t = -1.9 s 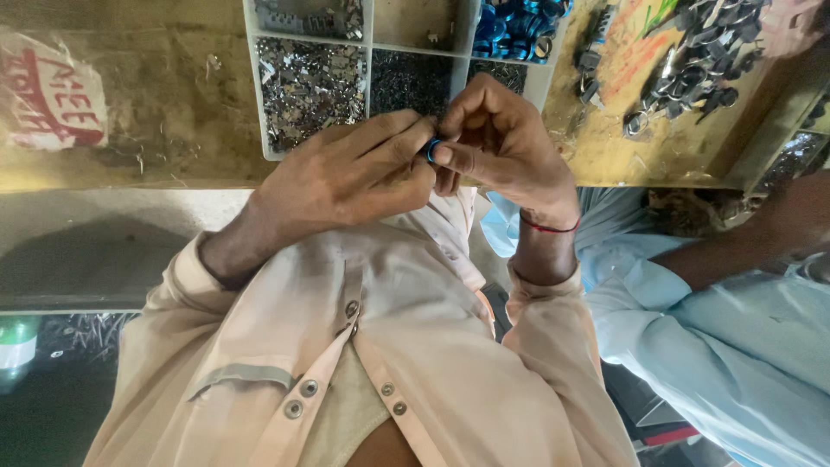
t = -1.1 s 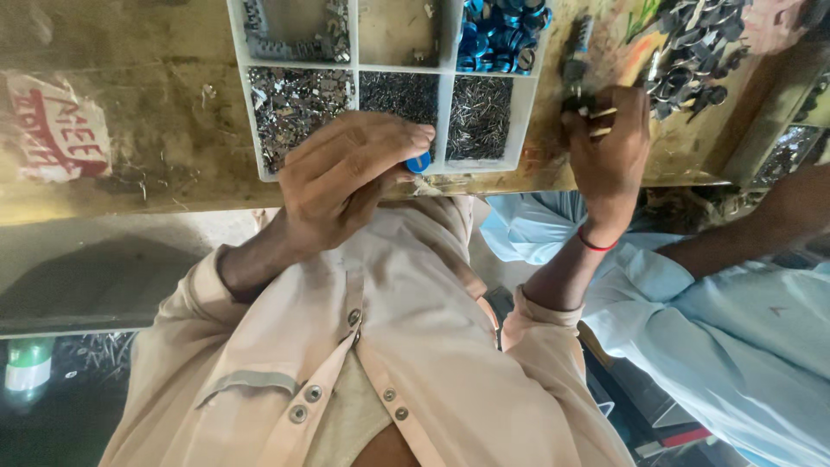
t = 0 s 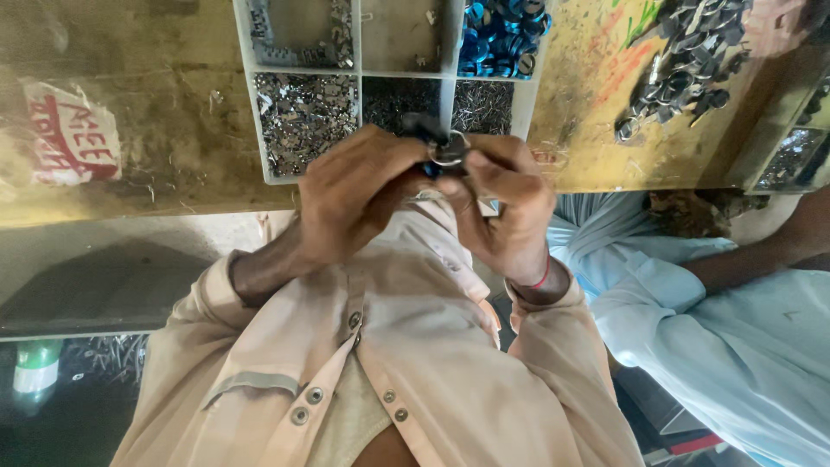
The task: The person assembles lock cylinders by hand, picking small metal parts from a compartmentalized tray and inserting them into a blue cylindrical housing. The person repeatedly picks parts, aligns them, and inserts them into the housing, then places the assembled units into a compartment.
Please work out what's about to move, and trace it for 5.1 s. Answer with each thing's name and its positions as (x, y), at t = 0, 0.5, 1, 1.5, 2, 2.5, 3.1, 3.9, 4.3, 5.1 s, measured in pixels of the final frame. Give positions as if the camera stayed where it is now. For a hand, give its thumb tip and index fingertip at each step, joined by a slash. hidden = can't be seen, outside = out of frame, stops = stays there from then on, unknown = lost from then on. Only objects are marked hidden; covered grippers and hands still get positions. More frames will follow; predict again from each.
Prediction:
lock cylinder with blue cap: (431, 169) (581, 40) hidden hidden hidden hidden hidden hidden hidden hidden
black keys on a ring with a lock cylinder: (441, 145) (620, 2) hidden hidden hidden hidden hidden hidden hidden hidden
small flat metal plate: hidden hidden hidden hidden (402, 139) (413, 139) (411, 138) (409, 155) (412, 165) (418, 158)
tiny dark spring: hidden hidden hidden (410, 119) (428, 130) (424, 135) (419, 132) hidden hidden hidden
left hand: (420, 176)/(424, 148) (379, 169)/(379, 171) (335, 144)/(324, 140) (329, 138)/(329, 122) (392, 151)/(392, 129) (397, 145)/(398, 126) (398, 144)/(397, 122) (395, 159)/(396, 149) (399, 164)/(399, 157) (408, 160)/(410, 150)
right hand: (434, 194)/(487, 163) (518, 223)/(531, 137) (393, 152)/(404, 140) (421, 122)/(424, 115) (441, 128)/(426, 133) (432, 137)/(414, 142) (426, 135)/(413, 133) (504, 126)/(489, 118) (538, 141)/(544, 135) (429, 171)/(434, 157)

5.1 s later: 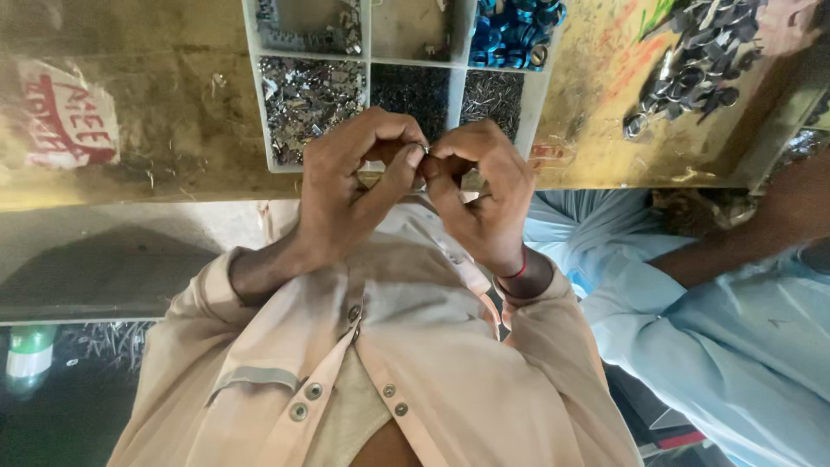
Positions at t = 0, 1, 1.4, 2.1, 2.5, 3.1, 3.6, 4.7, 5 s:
small flat metal plate: (424, 149) (396, 148) (398, 156) (417, 150) (417, 150) hidden hidden hidden hidden
blue lock cap: hidden hidden hidden hidden hidden hidden hidden (546, 15) (519, 75)
left hand: (413, 151)/(417, 141) (382, 149)/(387, 145) (386, 158)/(390, 154) (411, 155)/(402, 151) (412, 155)/(400, 152) (420, 164)/(418, 138) (399, 145)/(411, 137) (406, 155)/(417, 147) (409, 165)/(421, 144)
right hand: (435, 163)/(440, 149) (382, 44)/(374, 20) outside (455, 140)/(433, 123) (461, 144)/(429, 127) (421, 169)/(434, 130) (507, 5)/outside (535, 37)/outside (507, 94)/(508, 68)

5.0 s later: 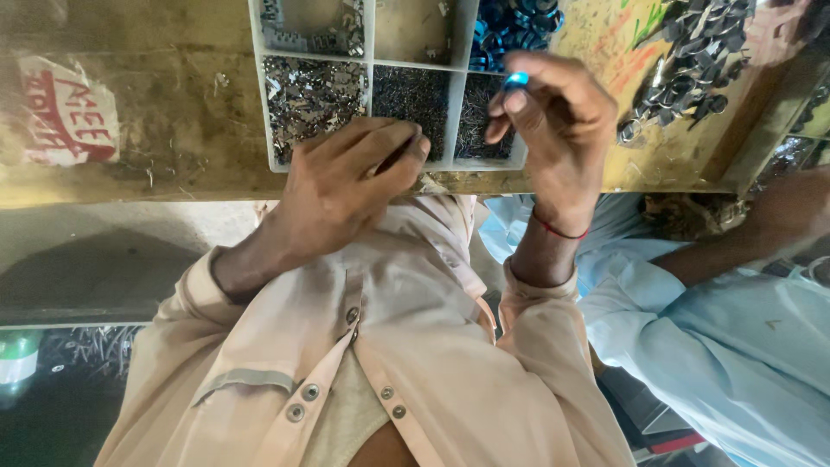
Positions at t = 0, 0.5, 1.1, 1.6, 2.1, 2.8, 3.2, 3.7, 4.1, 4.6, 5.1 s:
grey metal lock cylinder: (421, 157) (422, 162) (421, 172) (406, 133) (419, 151) (433, 144) (431, 135) (440, 139) (432, 140) (432, 130) (648, 49)
blue lock cap: (517, 80) (427, 163) (426, 170) (413, 131) (424, 150) (443, 146) (439, 133) (447, 137) (438, 137) (436, 128) (641, 74)
black-headed keys on a ring: hidden hidden hidden hidden (480, 142) (463, 131) (456, 115) (464, 110) (452, 111) (454, 111) (627, 97)
left hand: (408, 168)/(420, 146) (406, 187)/(409, 173) (412, 178)/(420, 149) (411, 131)/(412, 105) (421, 147)/(424, 124) (440, 164)/(438, 126) (436, 153)/(433, 117) (442, 158)/(431, 122) (434, 155)/(423, 125) (425, 152)/(434, 111) (410, 136)/(408, 71)
right hand: (505, 98)/(506, 73) (442, 160)/(441, 144) (428, 176)/(440, 152) outside (498, 142)/(511, 122) (468, 134)/(470, 91) (427, 176)/(468, 120) (447, 141)/(469, 127) (432, 137)/(460, 130) (448, 168)/(540, 74) (590, 92)/(615, 52)

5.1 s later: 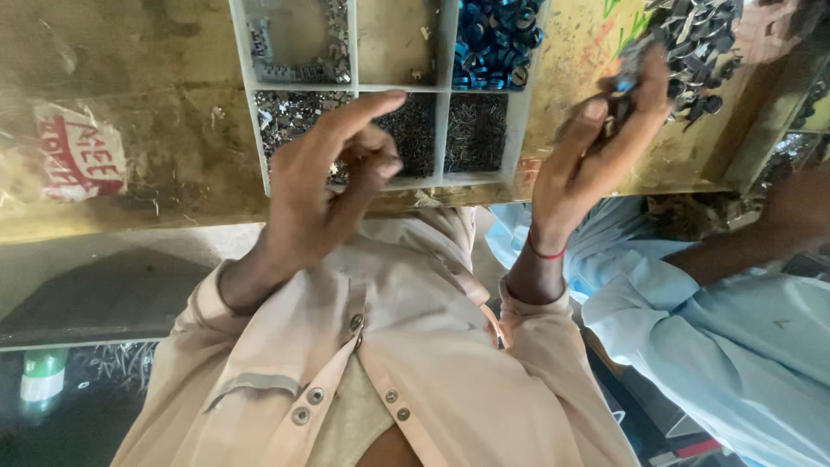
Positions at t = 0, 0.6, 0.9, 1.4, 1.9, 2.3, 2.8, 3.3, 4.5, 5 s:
grey metal lock cylinder: (630, 58) (558, 56) stops
blue lock cap: (624, 83) (556, 73) stops
black-headed keys on a ring: (612, 106) (553, 88) stops
small flat metal plate: hidden hidden hidden (381, 157) (416, 171) (417, 174) (410, 176) (412, 173) (423, 175) (410, 185)
left hand: (401, 154)/(394, 94) (332, 158)/(324, 151) (319, 152)/(313, 137) (374, 170)/(368, 147) (402, 169)/(411, 157) (406, 175)/(411, 159) (396, 176)/(400, 161) (401, 179)/(402, 167) (409, 180)/(414, 167) (403, 190)/(405, 182)
right hand: (577, 102)/(600, 61) (386, 157)/(397, 145) (398, 151)/(402, 141) (427, 174)/(429, 161) (434, 176)/(428, 168) (429, 177)/(423, 172) (419, 176)/(431, 153) (475, 141)/(482, 131) (434, 185)/(445, 173) (441, 154)/(439, 136)

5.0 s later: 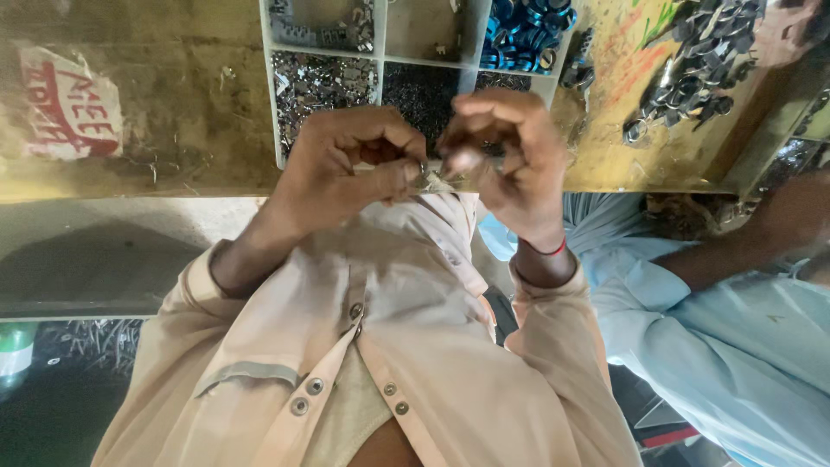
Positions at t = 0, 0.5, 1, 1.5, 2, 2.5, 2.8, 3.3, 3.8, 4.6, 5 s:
small flat metal plate: (423, 167) (422, 182) (407, 169) (421, 149) hidden hidden hidden hidden hidden hidden hidden
grey metal lock cylinder: hidden hidden (438, 111) (433, 143) (426, 144) (437, 158) (441, 158) (443, 142) (441, 147) (437, 189) (439, 169)
blue lock cap: hidden hidden hidden hidden hidden hidden (513, 91) (468, 144) (461, 146) (444, 188) (444, 170)
left hand: (416, 171)/(418, 164) (413, 182)/(415, 171) (394, 160)/(401, 163) (416, 150)/(402, 149) (425, 162)/(426, 136) (416, 164)/(429, 152) (415, 168)/(431, 154) (421, 165)/(437, 150) (421, 172)/(430, 159) (443, 197)/(463, 159) (438, 177)/(452, 144)

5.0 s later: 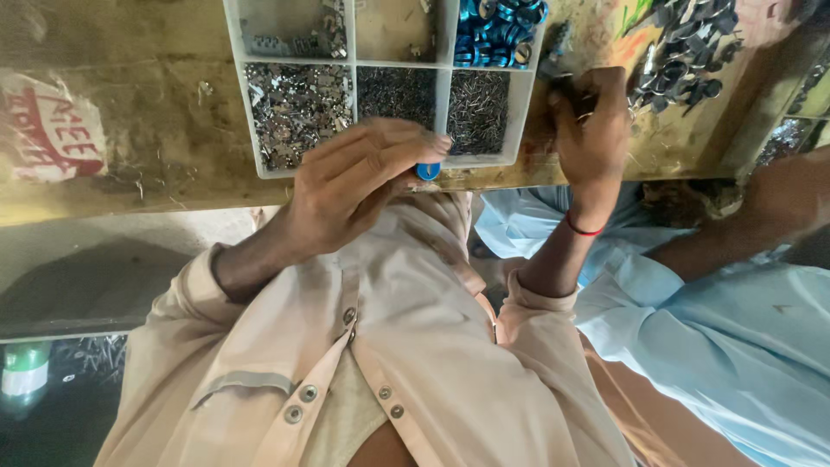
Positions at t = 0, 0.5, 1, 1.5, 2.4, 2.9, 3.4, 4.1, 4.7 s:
grey metal lock cylinder: (560, 36) (586, 120) (405, 123) (508, 292) hidden hidden hidden hidden hidden
blue lock cap: (556, 53) (558, 125) (421, 143) (500, 277) hidden hidden hidden hidden hidden
black-headed keys on a ring: (560, 78) (517, 136) (441, 169) (483, 262) hidden hidden hidden hidden hidden
grey metal lock cylinder: (423, 170) (432, 168) (424, 177) (464, 277) hidden hidden hidden hidden hidden
blue lock cap: (428, 170) (437, 168) (428, 179) (465, 271) hidden hidden hidden hidden hidden
small flat metal plate: hidden hidden hidden hidden hidden (375, 135) (417, 140) (411, 148) (413, 161)
tiny dark spring: hidden hidden hidden hidden hidden (406, 127) (424, 135) hidden hidden
left hand: (423, 178)/(433, 144) (425, 174)/(427, 150) (417, 187)/(416, 167) (391, 242)/(347, 227) (330, 149)/(319, 134) (362, 138)/(367, 117) (404, 143)/(412, 122) (401, 154)/(402, 140) (401, 167)/(404, 151)
right hand: (557, 94)/(584, 73) (496, 147)/(559, 125) (438, 184)/(471, 155) (504, 295)/(477, 227) (392, 137)/(402, 128) (408, 132)/(410, 129) (433, 132)/(411, 139) (462, 136)/(472, 126) (488, 123)/(493, 115)

